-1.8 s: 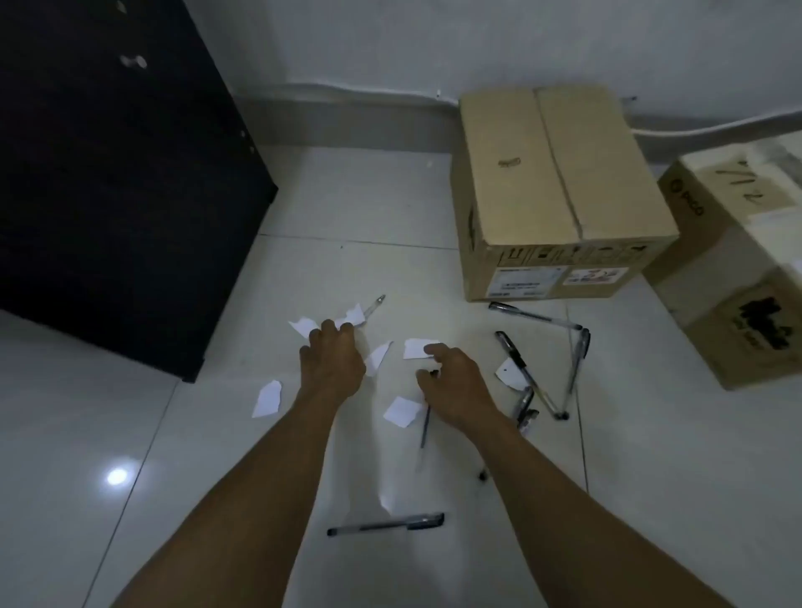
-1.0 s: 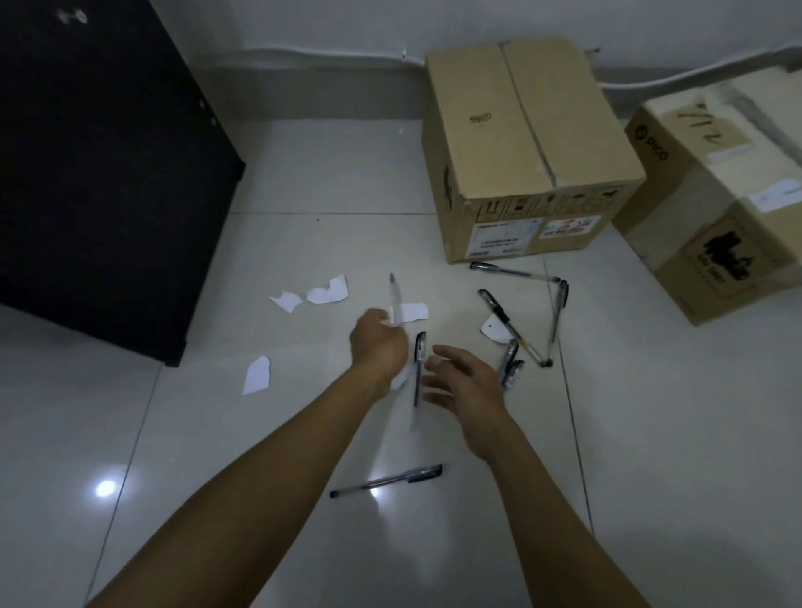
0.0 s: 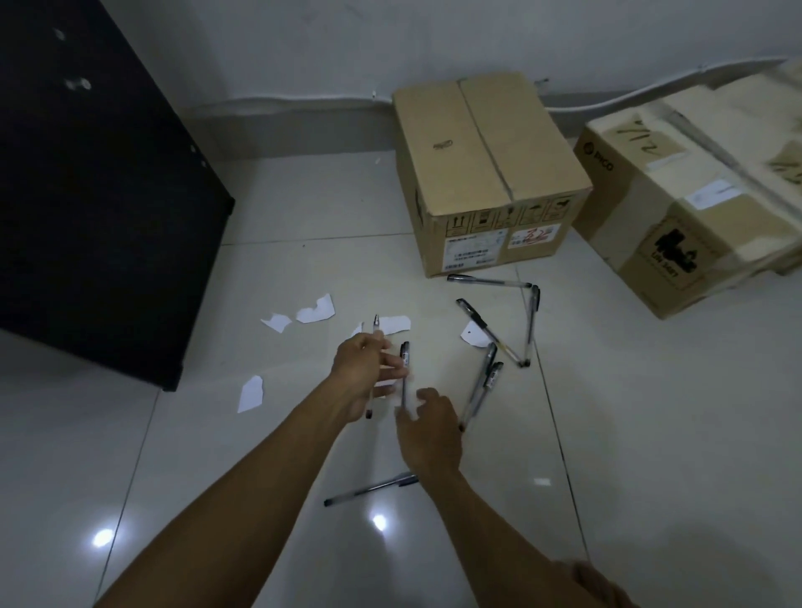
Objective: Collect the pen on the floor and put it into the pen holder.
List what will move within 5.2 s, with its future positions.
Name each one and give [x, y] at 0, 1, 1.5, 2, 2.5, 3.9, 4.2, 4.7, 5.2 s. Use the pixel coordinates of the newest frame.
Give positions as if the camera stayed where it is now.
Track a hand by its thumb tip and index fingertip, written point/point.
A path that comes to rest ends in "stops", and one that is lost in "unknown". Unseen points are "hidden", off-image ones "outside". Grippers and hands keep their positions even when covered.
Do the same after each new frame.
clear uncapped pen: [372, 366] [403, 342] [400, 340] [402, 348] hidden [405, 357] [398, 353] [392, 344] [385, 338]
black-capped gel pen: [405, 377] [410, 350] [406, 345] [410, 351] [420, 350] [403, 353] [395, 351] [391, 341] [383, 336]
black-capped gel pen: [481, 395] [481, 395] [485, 394] [487, 374] [422, 351] [411, 356] [403, 354] [399, 342] [393, 336]
black-capped gel pen: [477, 382] [477, 382] [477, 382] [477, 382] [477, 382] [468, 378] [455, 354] [415, 333] [404, 340]
left hand: [376, 330]/[392, 346] [422, 324]/[427, 328] [417, 319]/[421, 322] [421, 343]/[425, 331] [418, 307]/[442, 332] [420, 355]/[426, 337] [411, 353]/[415, 332] [410, 333]/[427, 337] [410, 327]/[415, 321]
right hand: [398, 402]/[416, 391] [421, 378]/[413, 384] [471, 415]/[484, 421] [482, 398]/[483, 397] [426, 358]/[422, 354] [466, 403]/[469, 418] [451, 377]/[447, 387] [425, 360]/[421, 367] [414, 354]/[414, 368]

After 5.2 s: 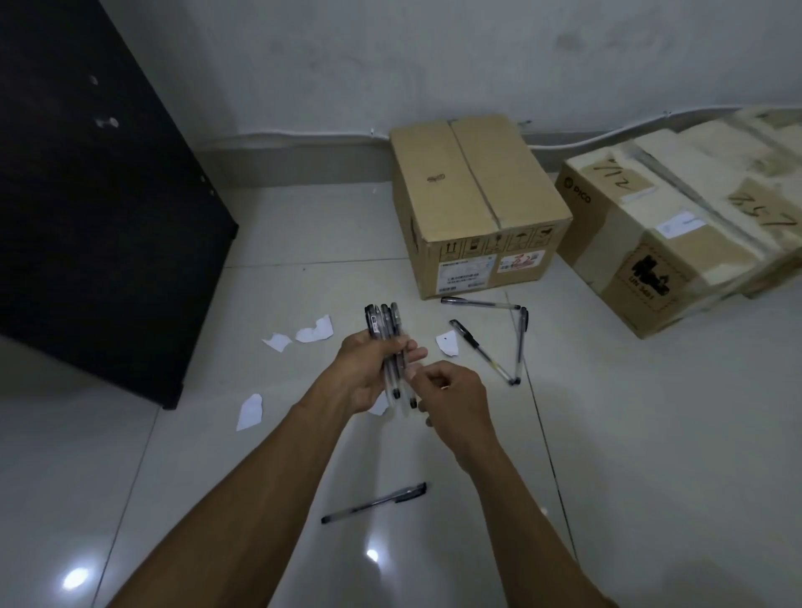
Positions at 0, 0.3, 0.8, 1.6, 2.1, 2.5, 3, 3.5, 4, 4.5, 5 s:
clear uncapped pen: [383, 355] [368, 326] [348, 235] hidden hidden hidden hidden hidden hidden hidden hidden
black-capped gel pen: [381, 353] [365, 326] [344, 235] outside hidden hidden hidden hidden hidden hidden hidden
black-capped gel pen: [391, 352] [375, 324] [353, 232] outside hidden hidden hidden hidden hidden hidden hidden
black-capped gel pen: [402, 355] [388, 325] [364, 230] outside hidden hidden hidden hidden hidden hidden hidden
left hand: [407, 343]/[412, 338] [388, 314]/[390, 304] [365, 221]/[366, 215] outside unknown
right hand: [411, 368]/[411, 382] [407, 327]/[410, 328] [389, 230]/[395, 210] outside unknown

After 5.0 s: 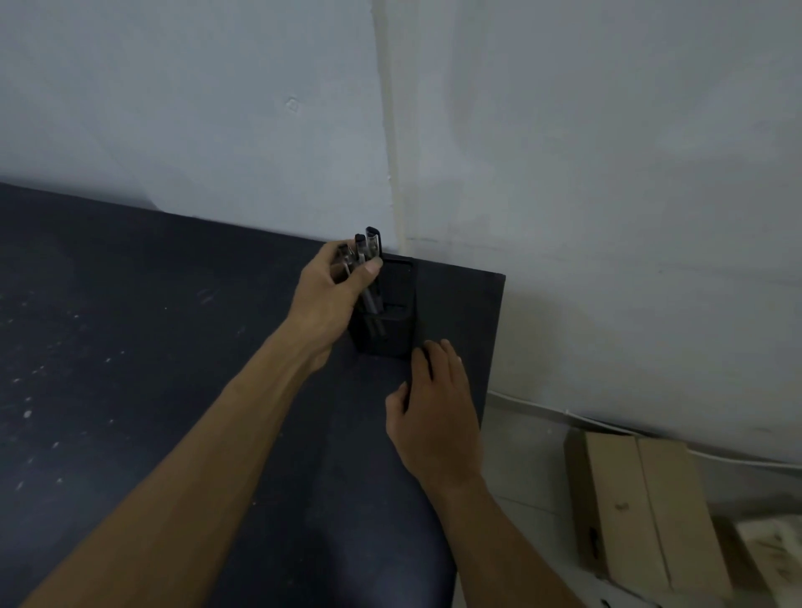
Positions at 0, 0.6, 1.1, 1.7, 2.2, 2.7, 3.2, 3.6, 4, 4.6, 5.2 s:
left hand: [380, 262]/[373, 246] [335, 321]/[297, 289] [468, 454]/[473, 438] outside outside outside outside outside outside outside outside
right hand: [408, 383]/[422, 354] [410, 389]/[427, 354] [511, 488]/[502, 442] outside outside outside outside outside outside outside outside

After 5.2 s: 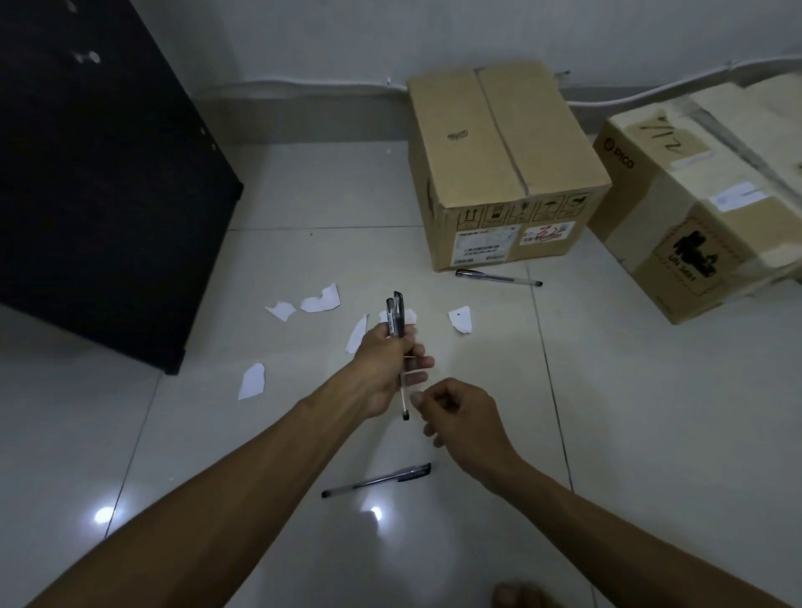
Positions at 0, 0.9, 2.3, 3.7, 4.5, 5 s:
black-grip pen with yellowish refill: [397, 357] [392, 355] [442, 362] [412, 339] [398, 301] [385, 257]
black-capped gel pen: [401, 352] [398, 351] [452, 343] [419, 321] [401, 295] [389, 242]
black-capped gel pen: [377, 480] [416, 422] [456, 364] [406, 342] [389, 303] [378, 262]
black-capped gel pen: [499, 278] [499, 278] [499, 278] [442, 317] [419, 300] [406, 252]
left hand: [409, 334]/[418, 329] [407, 343]/[415, 334] [466, 350]/[471, 332] [425, 310]/[434, 314] [421, 271]/[423, 275] [413, 236]/[413, 226]
right hand: [414, 394]/[421, 407] [444, 413]/[453, 407] [484, 295]/[475, 300] [454, 338]/[449, 334] [420, 361]/[432, 335] [422, 313]/[432, 293]

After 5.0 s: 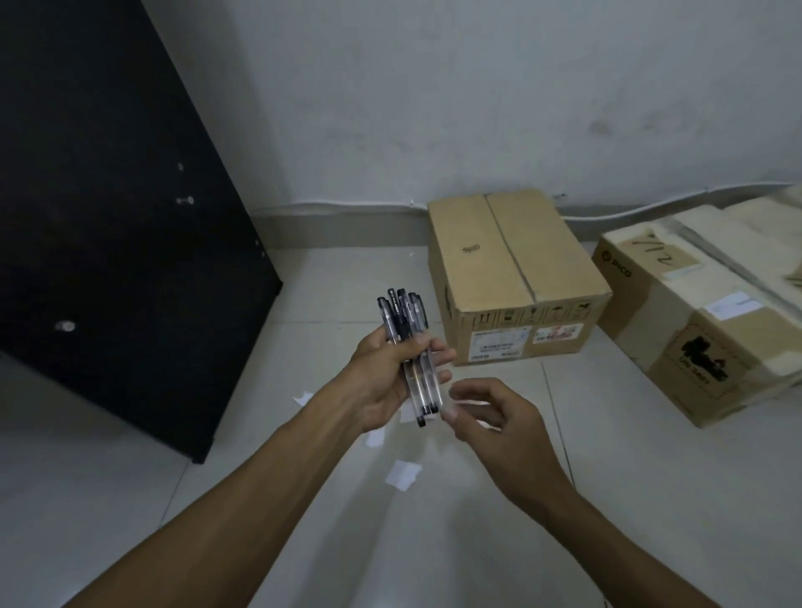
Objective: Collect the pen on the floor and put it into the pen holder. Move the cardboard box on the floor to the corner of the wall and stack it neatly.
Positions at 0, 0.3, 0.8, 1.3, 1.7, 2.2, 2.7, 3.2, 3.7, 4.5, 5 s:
black-grip pen with yellowish refill: [407, 356] [386, 282] outside hidden hidden outside outside outside hidden hidden hidden
black-capped gel pen: [412, 351] [392, 277] outside hidden hidden outside outside outside hidden hidden hidden
black-capped gel pen: [401, 361] [377, 288] outside hidden hidden outside outside outside hidden hidden hidden
black-capped gel pen: [426, 353] [403, 279] outside hidden hidden outside outside outside hidden hidden hidden
left hand: [432, 341]/[432, 330] [403, 264]/[403, 257] outside unknown
right hand: [441, 412]/[450, 394] [437, 278]/[436, 265] outside unknown

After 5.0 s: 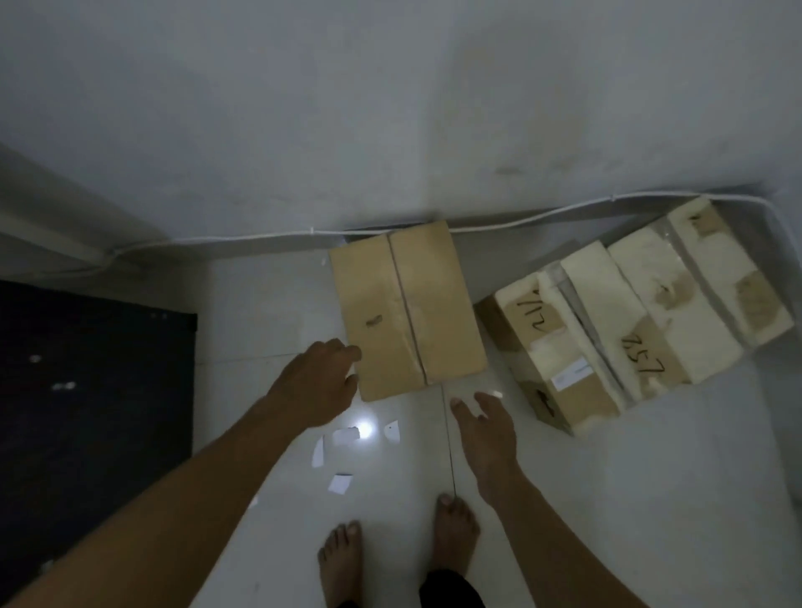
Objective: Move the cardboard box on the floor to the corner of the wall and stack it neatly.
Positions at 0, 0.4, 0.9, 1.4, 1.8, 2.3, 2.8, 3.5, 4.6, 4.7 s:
brown taped cardboard box: [407, 310] [408, 312] [416, 328] [416, 327] [523, 282] hidden hidden hidden hidden hidden
left hand: [356, 370]/[357, 351] [382, 297]/[373, 270] [409, 293]/[382, 242] [386, 271]/[335, 258] [444, 185]/[356, 191] unknown
right hand: [450, 397]/[470, 390] [419, 379]/[441, 381] [423, 375]/[451, 369] [459, 367]/[484, 354] [652, 366]/[681, 322] unknown

